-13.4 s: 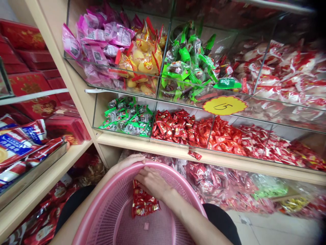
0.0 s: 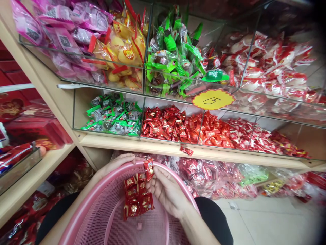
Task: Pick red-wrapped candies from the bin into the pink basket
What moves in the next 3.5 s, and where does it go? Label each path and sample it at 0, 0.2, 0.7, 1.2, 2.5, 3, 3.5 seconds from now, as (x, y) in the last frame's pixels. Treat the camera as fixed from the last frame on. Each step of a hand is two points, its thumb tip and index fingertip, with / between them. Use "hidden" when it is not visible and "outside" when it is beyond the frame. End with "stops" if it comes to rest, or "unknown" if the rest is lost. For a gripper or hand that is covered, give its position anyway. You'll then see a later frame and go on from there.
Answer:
pink plastic basket: (133, 210) (133, 209) (133, 210) (131, 213) (130, 220) stops
right hand: (154, 169)/(149, 170) (150, 174)/(146, 169) (146, 180)/(144, 168) (152, 171)/(153, 166) (135, 188)/(133, 185) (136, 217)/(137, 212) (111, 218)/(115, 217)

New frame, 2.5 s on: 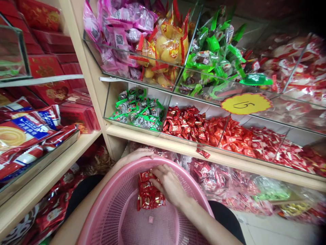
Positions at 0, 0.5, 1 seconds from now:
right hand: (152, 179)/(150, 175) (153, 204)/(153, 200) (128, 201)/(131, 201)

